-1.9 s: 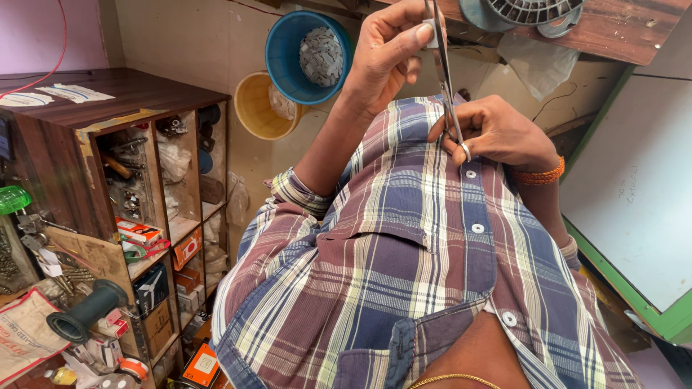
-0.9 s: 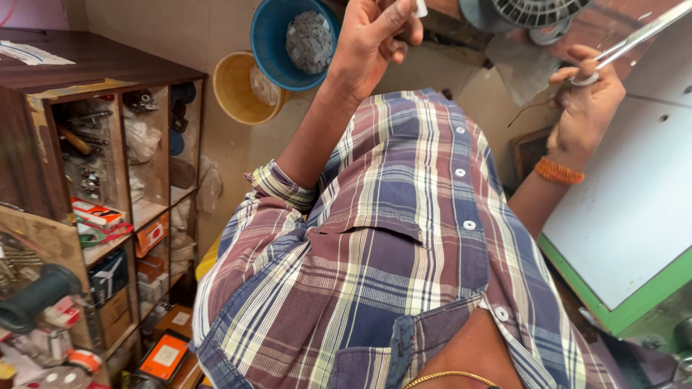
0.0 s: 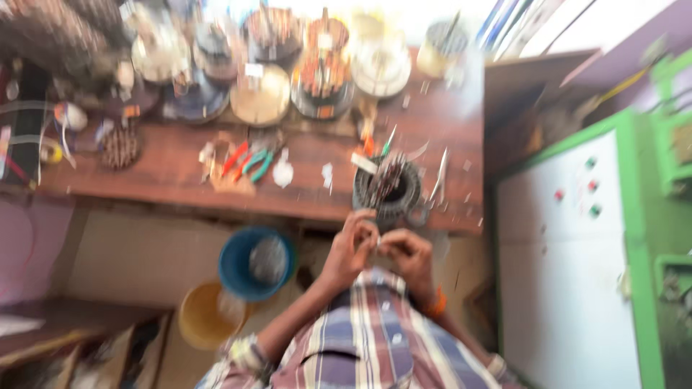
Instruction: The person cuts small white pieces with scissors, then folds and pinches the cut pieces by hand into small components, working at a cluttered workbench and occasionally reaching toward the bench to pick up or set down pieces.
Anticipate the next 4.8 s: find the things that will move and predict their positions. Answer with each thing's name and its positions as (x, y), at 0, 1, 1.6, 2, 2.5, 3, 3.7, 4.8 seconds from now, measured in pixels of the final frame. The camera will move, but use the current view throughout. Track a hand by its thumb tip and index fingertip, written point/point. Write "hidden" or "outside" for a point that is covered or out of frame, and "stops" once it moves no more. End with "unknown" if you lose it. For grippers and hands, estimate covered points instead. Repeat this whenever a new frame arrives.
small white paper piece: (378, 241) (375, 245) (380, 245) (374, 239) (371, 235) (372, 242) (374, 254) hidden
left hand: (371, 243)/(374, 215) (366, 249)/(373, 242) (375, 247)/(376, 242) (370, 236)/(366, 235) (369, 237)/(366, 235) (365, 265)/(359, 260) (368, 255)/(362, 258) unknown
right hand: (385, 246)/(386, 242) (378, 250)/(380, 247) (384, 248)/(386, 245) (379, 233)/(380, 229) (378, 234)/(378, 232) (377, 257)/(382, 256) (369, 258)/(378, 254) unknown

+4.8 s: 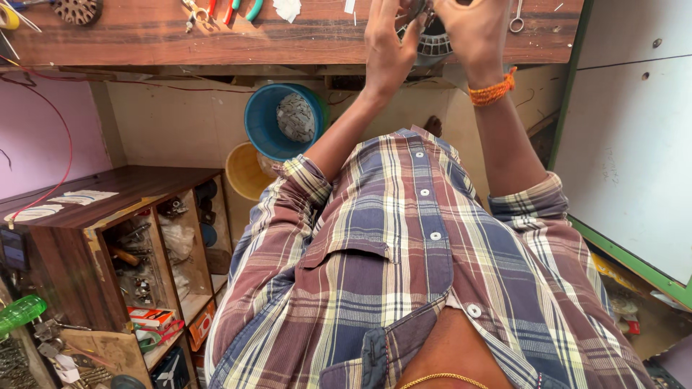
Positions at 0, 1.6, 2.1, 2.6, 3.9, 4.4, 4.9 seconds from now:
small white paper piece: (349, 6) hidden hidden hidden (423, 97) (424, 94) (439, 96)

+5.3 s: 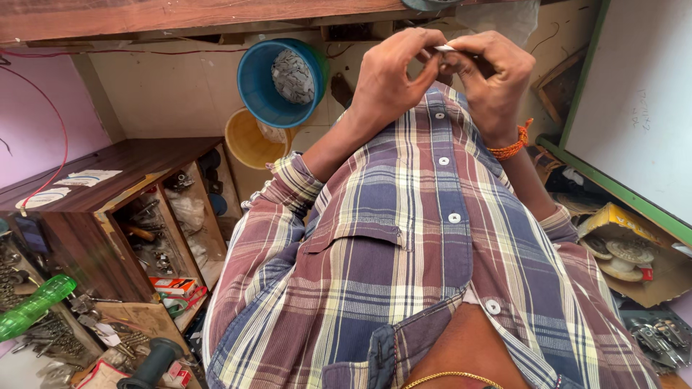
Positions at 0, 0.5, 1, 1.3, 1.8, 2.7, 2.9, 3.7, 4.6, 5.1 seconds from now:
small white paper piece: (444, 49) (446, 58) (441, 52) (437, 68) (447, 76) (438, 66) (437, 65) (440, 58) (433, 66) (436, 63)
left hand: (437, 60)/(440, 43) (428, 49)/(429, 39) (434, 55)/(434, 49) (431, 70)/(431, 69) (434, 75)/(443, 71) (425, 71)/(436, 59) (428, 67)/(437, 56) (436, 59)/(434, 48) (429, 73)/(427, 57) (427, 71)/(432, 66)
right hand: (447, 52)/(453, 47) (451, 60)/(449, 58) (449, 68)/(447, 41) (439, 70)/(448, 58) (448, 72)/(456, 76) (441, 64)/(448, 57) (440, 59)/(450, 58) (440, 57)/(451, 51) (442, 64)/(443, 66) (439, 59)/(443, 59)

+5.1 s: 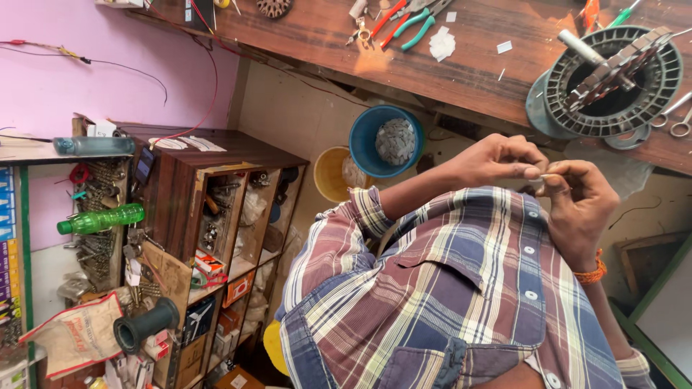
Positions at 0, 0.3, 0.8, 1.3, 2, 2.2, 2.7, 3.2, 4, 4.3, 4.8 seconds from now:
small white paper piece: (544, 176) (555, 189) (580, 168) hidden hidden hidden hidden hidden (638, 222) hidden hidden
left hand: (534, 178)/(540, 177) (547, 185)/(562, 178) (565, 174)/(570, 167) (482, 371)/(509, 364) (484, 362)/(479, 358) (486, 353)/(477, 345) (505, 369)/(519, 355) (551, 221)/(573, 190) (518, 184)/(519, 174) (494, 177)/(494, 168) (492, 177)/(484, 160)
right hand: (548, 174)/(551, 176) (575, 184)/(585, 170) (582, 164)/(586, 168) (583, 162)/(576, 163) (579, 163)/(570, 161) (581, 163)/(571, 162) (583, 160)/(572, 157) (570, 204)/(586, 182) (646, 231)/(653, 220) outside outside

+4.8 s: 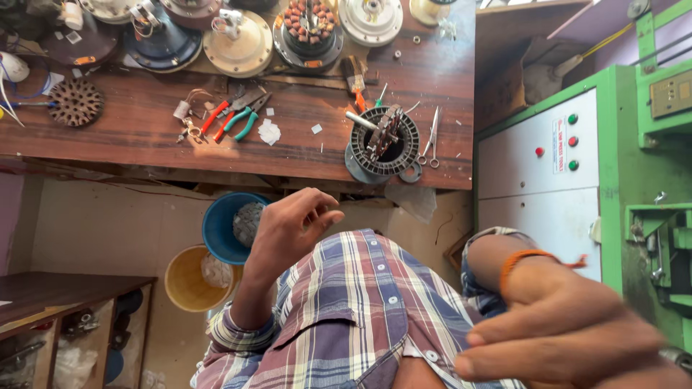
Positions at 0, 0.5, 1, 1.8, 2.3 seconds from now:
small white paper piece: hidden hidden (544, 289) (380, 214) (358, 219)
left hand: (341, 218)/(330, 206) (349, 258)/(347, 228) (313, 269)/(343, 231) (377, 219)/(375, 209) (350, 217)/(356, 215)
right hand: (521, 373)/(553, 385) (526, 363)/(528, 369) (542, 257)/(522, 257) (383, 221)/(381, 214) (394, 219)/(390, 218)

